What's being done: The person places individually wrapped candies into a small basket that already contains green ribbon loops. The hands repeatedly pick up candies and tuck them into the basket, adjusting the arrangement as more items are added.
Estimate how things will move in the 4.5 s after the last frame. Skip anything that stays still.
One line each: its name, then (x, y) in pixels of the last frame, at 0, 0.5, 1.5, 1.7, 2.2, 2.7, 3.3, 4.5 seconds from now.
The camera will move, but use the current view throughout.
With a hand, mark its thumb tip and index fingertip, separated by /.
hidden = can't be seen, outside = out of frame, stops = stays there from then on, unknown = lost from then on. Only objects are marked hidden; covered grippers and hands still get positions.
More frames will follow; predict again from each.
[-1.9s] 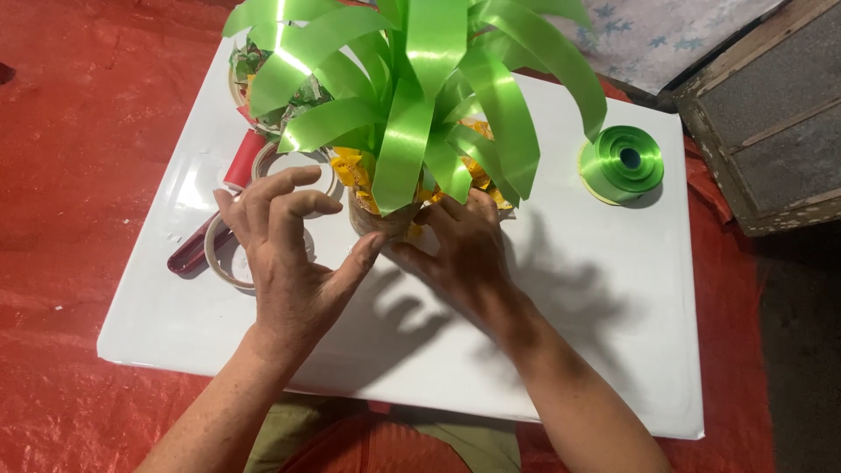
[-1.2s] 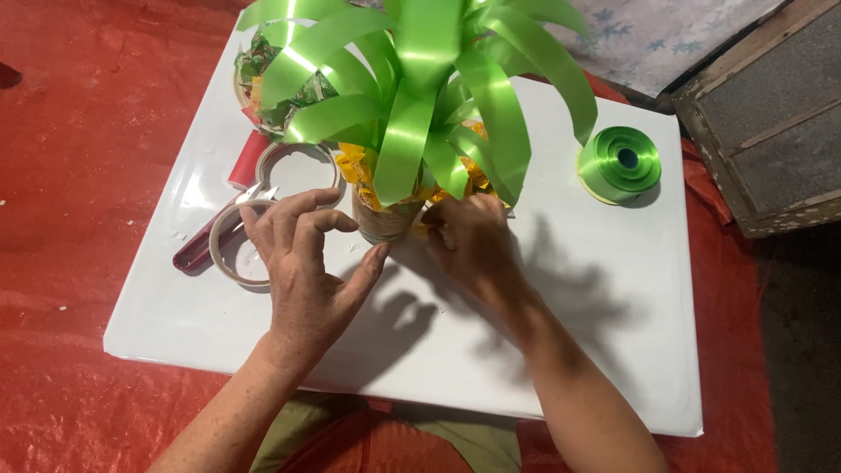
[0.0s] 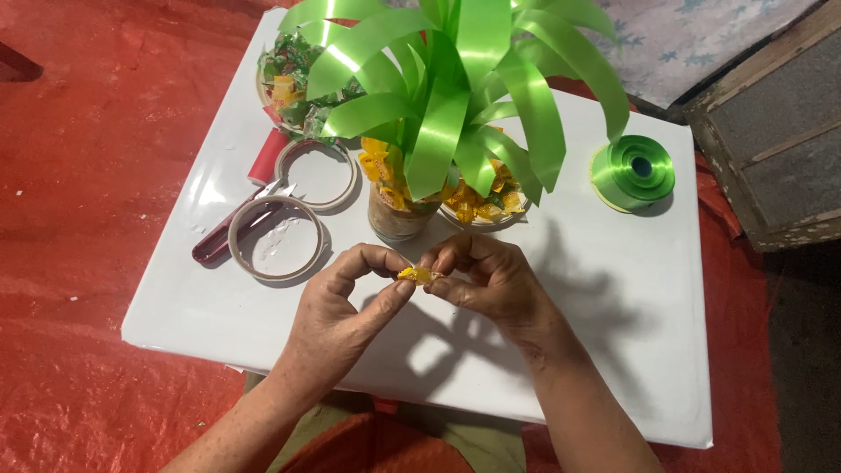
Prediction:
candy-covered jar with green ribbon leaves: (436, 121) (436, 121) (440, 115) (441, 113) (449, 103) (456, 111) stops
yellow wrapped candy: (417, 275) (434, 258) (432, 222) (447, 226) (431, 263) stops
left hand: (408, 284)/(403, 278) (397, 276)/(382, 250) (381, 203)/(366, 126) (377, 198)/(366, 110) (383, 196)/(361, 108) (381, 194)/(374, 114) (387, 198)/(380, 122) (391, 205)/(381, 148)
right hand: (432, 290)/(442, 274) (432, 275)/(433, 251) (438, 236)/(437, 208) (450, 241)/(451, 217) (445, 249)/(446, 240) (437, 206)/(457, 193) (434, 204)/(444, 175) (447, 203)/(450, 176)

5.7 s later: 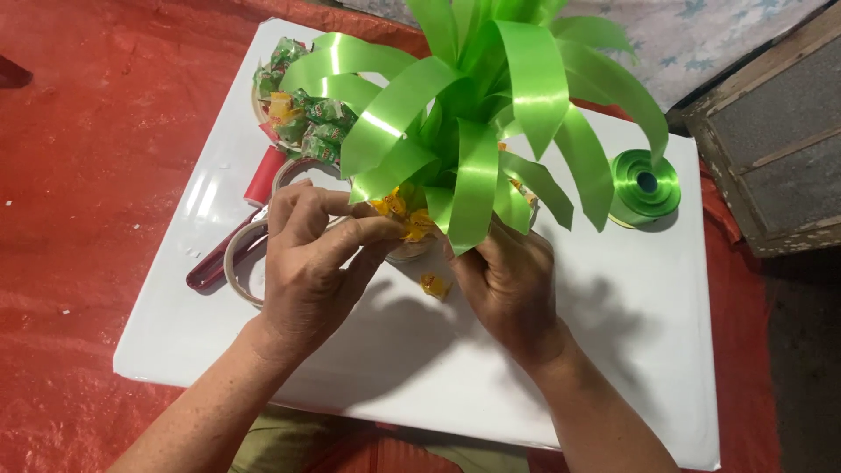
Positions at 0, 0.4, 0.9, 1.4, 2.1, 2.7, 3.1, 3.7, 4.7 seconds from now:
candy-covered jar with green ribbon leaves: (460, 145) (448, 140) (457, 142) (458, 143) (448, 149) stops
yellow wrapped candy: (434, 285) (434, 285) (434, 285) (434, 285) (434, 285) (431, 284) (431, 287) (450, 255) (439, 227)
left hand: (396, 230)/(393, 228) (386, 215)/(357, 190) (370, 222)/(373, 217) (398, 224)/(387, 215) (414, 240)/(414, 245) (402, 229)/(409, 225) (395, 221)/(408, 210) (408, 220)/(404, 219) (396, 225)/(397, 216)
right hand: (444, 234)/(447, 224) (447, 225)/(446, 205) (449, 232)/(450, 228) (438, 234)/(447, 216) (472, 231)/(491, 189) (447, 288)/(445, 273) (440, 295)/(448, 292) (451, 274)/(463, 253) (441, 238)/(462, 235)

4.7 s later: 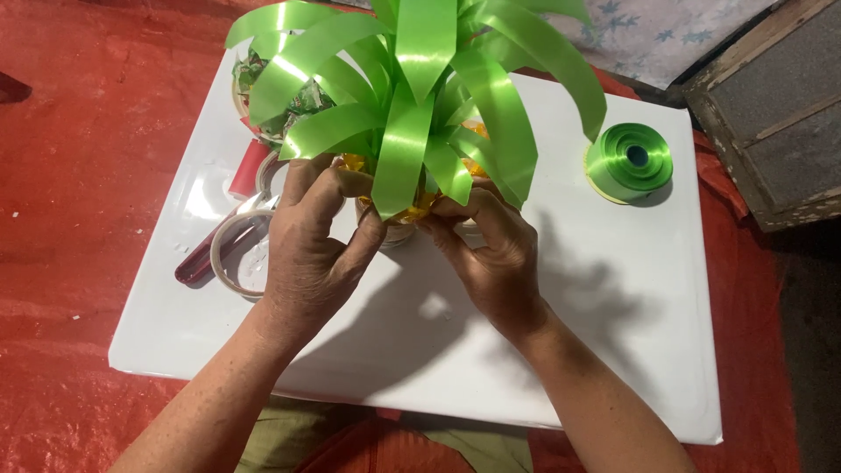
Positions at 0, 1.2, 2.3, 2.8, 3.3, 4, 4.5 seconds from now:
yellow wrapped candy: (420, 210) (418, 210) hidden (416, 221) (409, 242) (413, 220) (410, 218)
left hand: (371, 208)/(369, 197) (399, 210)/(354, 164) (396, 222)/(351, 131) (389, 210)/(339, 116) (388, 207)/(329, 111) (399, 235)/(353, 154) (414, 224)/(367, 166)
right hand: (419, 219)/(438, 214) (424, 217)/(442, 212) (425, 220)/(438, 220) (415, 227)/(430, 223) (426, 249)/(425, 249) (428, 219)/(431, 221) (426, 214)/(430, 213)

